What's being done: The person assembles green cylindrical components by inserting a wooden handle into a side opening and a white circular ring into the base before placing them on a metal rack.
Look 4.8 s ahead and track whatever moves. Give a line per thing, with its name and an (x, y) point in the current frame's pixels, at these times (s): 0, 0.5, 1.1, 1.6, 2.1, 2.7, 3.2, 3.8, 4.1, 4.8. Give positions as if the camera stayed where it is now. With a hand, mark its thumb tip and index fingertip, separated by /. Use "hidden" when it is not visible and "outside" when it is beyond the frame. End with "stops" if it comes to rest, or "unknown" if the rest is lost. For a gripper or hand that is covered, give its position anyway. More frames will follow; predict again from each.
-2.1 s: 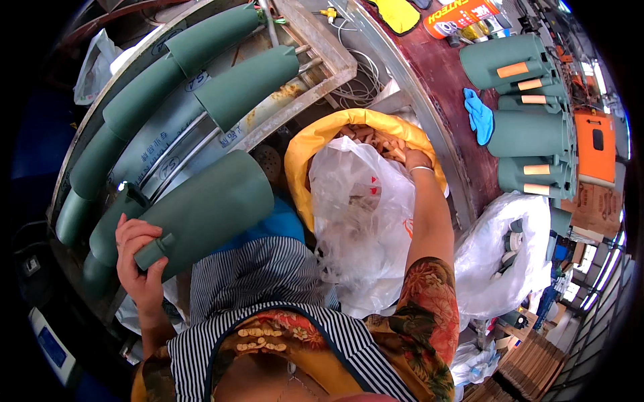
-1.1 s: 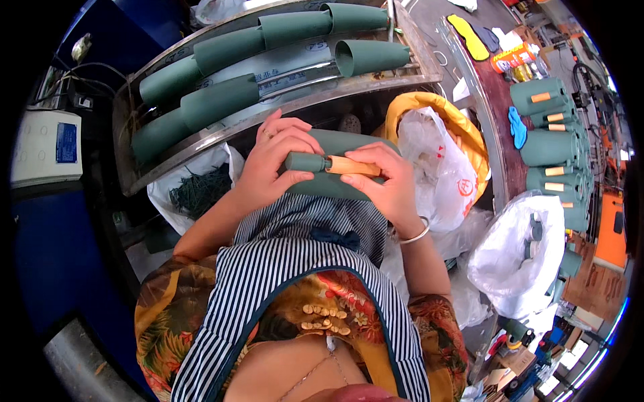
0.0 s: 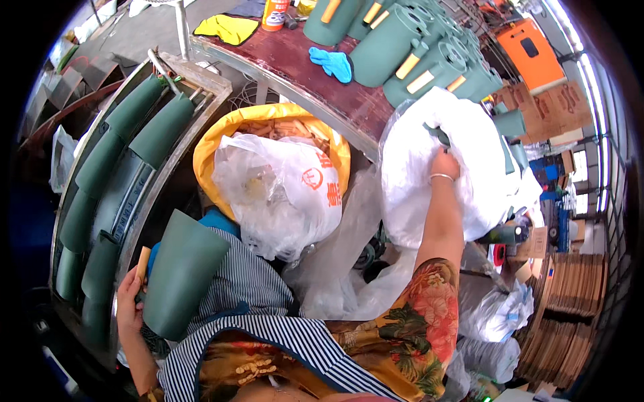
green plastic jug body: (183, 273) (169, 244) (157, 232) (156, 219) (136, 231) (120, 262) (116, 268) (97, 281) (105, 267) (167, 285)
wooden handle: (143, 263) (134, 255) (126, 261) (131, 255) (128, 272) (117, 293) (120, 297) (109, 319) (110, 326) (125, 301)
green lid with white ring: hidden hidden (447, 155) (423, 164) (180, 261) (135, 288) (135, 286) (145, 269) hidden hidden
left hand: (138, 278)/(142, 267) (134, 267)/(142, 271) (131, 270)/(137, 267) (137, 260)/(141, 258) (128, 265)/(136, 269) (115, 283)/(126, 281) (116, 284)/(127, 282) (118, 302)/(119, 298) (130, 318)/(124, 318) (133, 323)/(120, 306)
right hand: (442, 155)/(442, 158) (440, 166)/(445, 164) (434, 160)/(447, 158) (416, 176)/(432, 153) (200, 270)/(174, 231) (139, 271)/(116, 271) (158, 288)/(117, 283) (152, 290)/(157, 260) (188, 288)/(178, 298) (363, 232)/(366, 229)

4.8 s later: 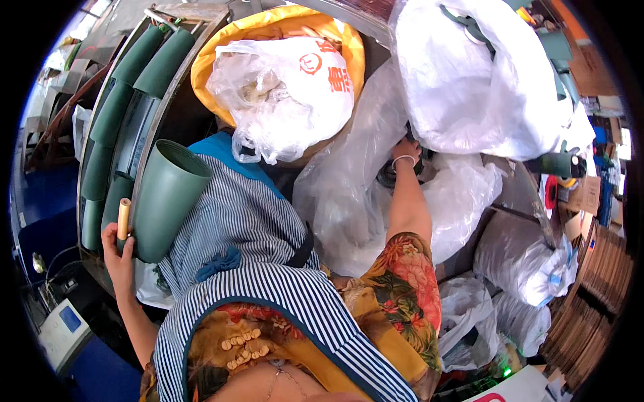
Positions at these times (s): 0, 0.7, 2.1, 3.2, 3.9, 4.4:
green plastic jug body: (166, 199) (180, 190) (141, 238) (145, 247) (59, 76) outside
wooden handle: (124, 219) (134, 200) (98, 229) (159, 276) (306, 21) outside
round green base cap: (394, 171) (391, 180) (112, 216) (145, 202) (206, 97) hidden
left hand: (130, 241)/(118, 225) (129, 230)/(122, 216) (93, 256)/(98, 239) (145, 296)/(138, 293) (97, 216)/(95, 208) (153, 189)/(155, 183)
right hand: (397, 145)/(402, 143) (393, 180)/(407, 174) (131, 256)/(116, 214) (151, 173)/(155, 187) outside outside

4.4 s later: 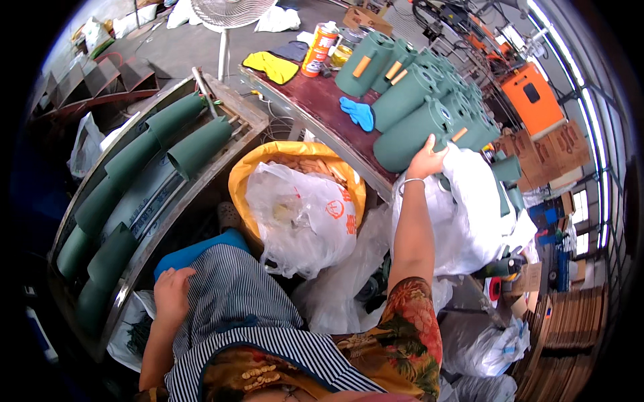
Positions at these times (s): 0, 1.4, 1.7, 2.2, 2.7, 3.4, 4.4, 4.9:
green plastic jug body: (413, 138) (408, 97) stops
wooden handle: (459, 135) hidden hidden hidden (427, 106) stops
green plastic jug body: hidden (165, 387) (176, 392) (171, 381) (160, 317) (167, 320) (188, 163) (187, 156)
left hand: (189, 279)/(191, 274) (149, 385)/(141, 390) (171, 382)/(167, 387) outside (145, 334)/(151, 322) (155, 332)/(160, 320) (174, 172)/(164, 180) (184, 168)/(168, 175)
right hand: (434, 135)/(446, 143) (347, 98)/(348, 89) (311, 96)/(306, 89) (191, 350)/(163, 348) (181, 329)/(162, 320) (196, 337)/(161, 328) (265, 219)/(263, 202) (268, 226)/(263, 214)

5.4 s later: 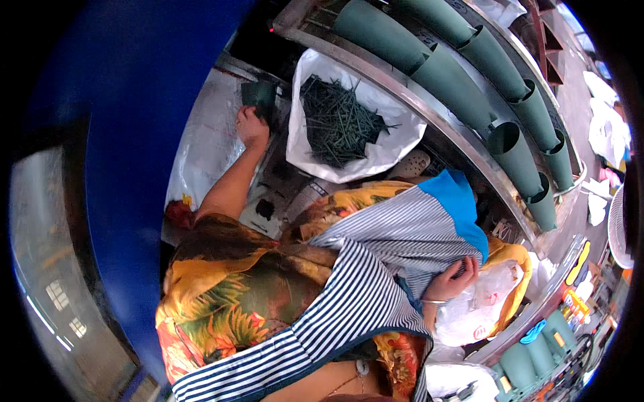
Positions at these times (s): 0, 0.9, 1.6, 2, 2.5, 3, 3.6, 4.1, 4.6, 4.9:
green plastic jug body: (259, 103) (252, 125) hidden hidden hidden hidden hidden hidden (314, 221) (314, 221)
green plastic jug body: (453, 88) (453, 88) (453, 88) (440, 64) (458, 103) (442, 105) (432, 105) (514, 183) (508, 156) (530, 139)
blue cloth: (532, 333) (532, 333) (532, 333) (532, 333) (532, 333) (532, 333) (536, 327) (502, 193) (563, 175) (533, 181)
left hand: (263, 115)/(256, 103) (253, 101)/(253, 96) (416, 102)/(429, 94) (480, 110)/(476, 108) (492, 104)/(504, 88) (488, 98)/(501, 77) (480, 108)/(483, 87) (505, 194)/(534, 164) (484, 220)/(491, 207) (485, 201)/(483, 171)
right hand: (461, 264)/(468, 260) (457, 303)/(460, 300) (454, 294)/(456, 292) (447, 295)/(448, 293) (450, 291)/(451, 290) (501, 316)/(514, 319) (539, 319)/(537, 327) (468, 205)/(511, 196) (547, 187)/(569, 173) (522, 192)/(553, 185)

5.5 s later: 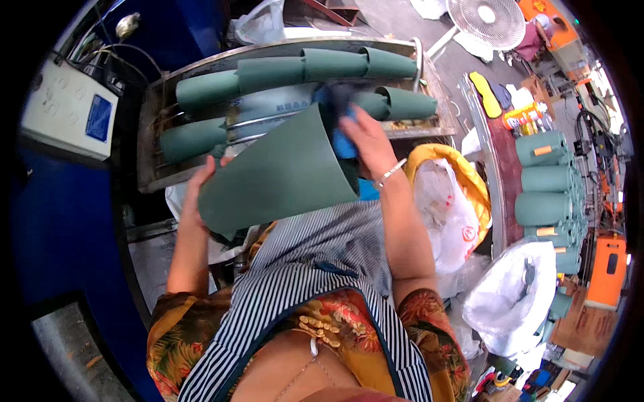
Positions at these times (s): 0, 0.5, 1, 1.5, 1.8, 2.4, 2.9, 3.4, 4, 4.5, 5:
green plastic jug body: (277, 173) (345, 135) (347, 188) (339, 191) (350, 186) (352, 208) (355, 202) (334, 197) (351, 209) (351, 186) (392, 180)
blue cloth: (340, 121) (433, 128) (518, 165) stops
wooden handle: hidden hidden hidden hidden hidden (335, 203) (317, 193) (304, 186) (320, 206) (329, 160) (359, 151)
round green base cap: hidden hidden hidden hidden hidden hidden hidden hidden hidden (426, 308) (448, 187)
left hand: (209, 157)/(229, 163) (291, 186)/(283, 168) (299, 180)/(290, 181) (294, 183)/(282, 182) (303, 176)/(298, 178) (302, 161)/(309, 196) (276, 167)/(294, 178) (276, 169)/(282, 177) (306, 206)/(308, 187) (315, 166)/(313, 155) (339, 155)/(338, 137)
right hand: (339, 125)/(327, 106) (432, 133)/(428, 136) (467, 178)/(464, 180) (454, 195)/(458, 199) (459, 192)/(461, 188) (336, 214)/(339, 196) (329, 216)/(340, 200) (415, 301)/(420, 306) (415, 294)/(419, 298) (426, 308)/(434, 303) (459, 202)/(459, 184)

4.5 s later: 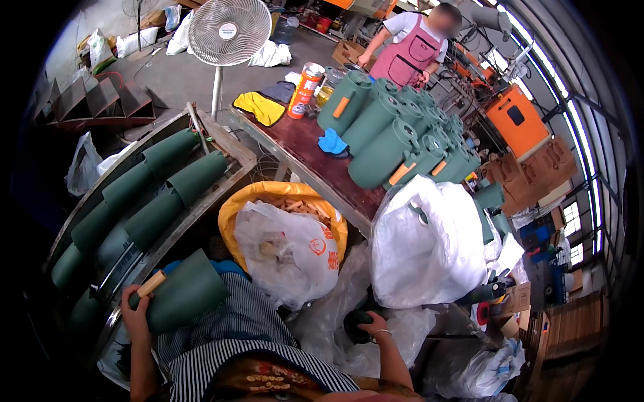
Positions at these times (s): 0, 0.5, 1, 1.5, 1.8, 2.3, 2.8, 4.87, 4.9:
green plastic jug body: (183, 292) (185, 277) (154, 270) (155, 268) (157, 282) (149, 285) (165, 298) (149, 310) (151, 313)
wooden handle: (152, 284) (146, 273) (116, 274) (114, 269) (118, 246) (105, 268) (129, 267) (112, 281) (113, 283)
round green base cap: (358, 326) (236, 244) (201, 246) (186, 254) (182, 278) (170, 282) (181, 296) (188, 313) (190, 317)
left hand: (145, 297)/(139, 289) (135, 287)/(125, 274) (110, 288)/(102, 275) (103, 279)/(100, 267) (104, 253)/(112, 253) (93, 275)/(99, 268) (118, 275)/(125, 274) (96, 291)/(101, 284) (97, 293)/(102, 285)
right hand: (358, 326)/(364, 315) (253, 251)/(248, 230) (208, 268)/(215, 231) (191, 285)/(195, 238) (186, 320)/(176, 270) (170, 321)/(166, 274) (192, 332)/(174, 299) (198, 331)/(184, 263) (197, 333)/(183, 265)

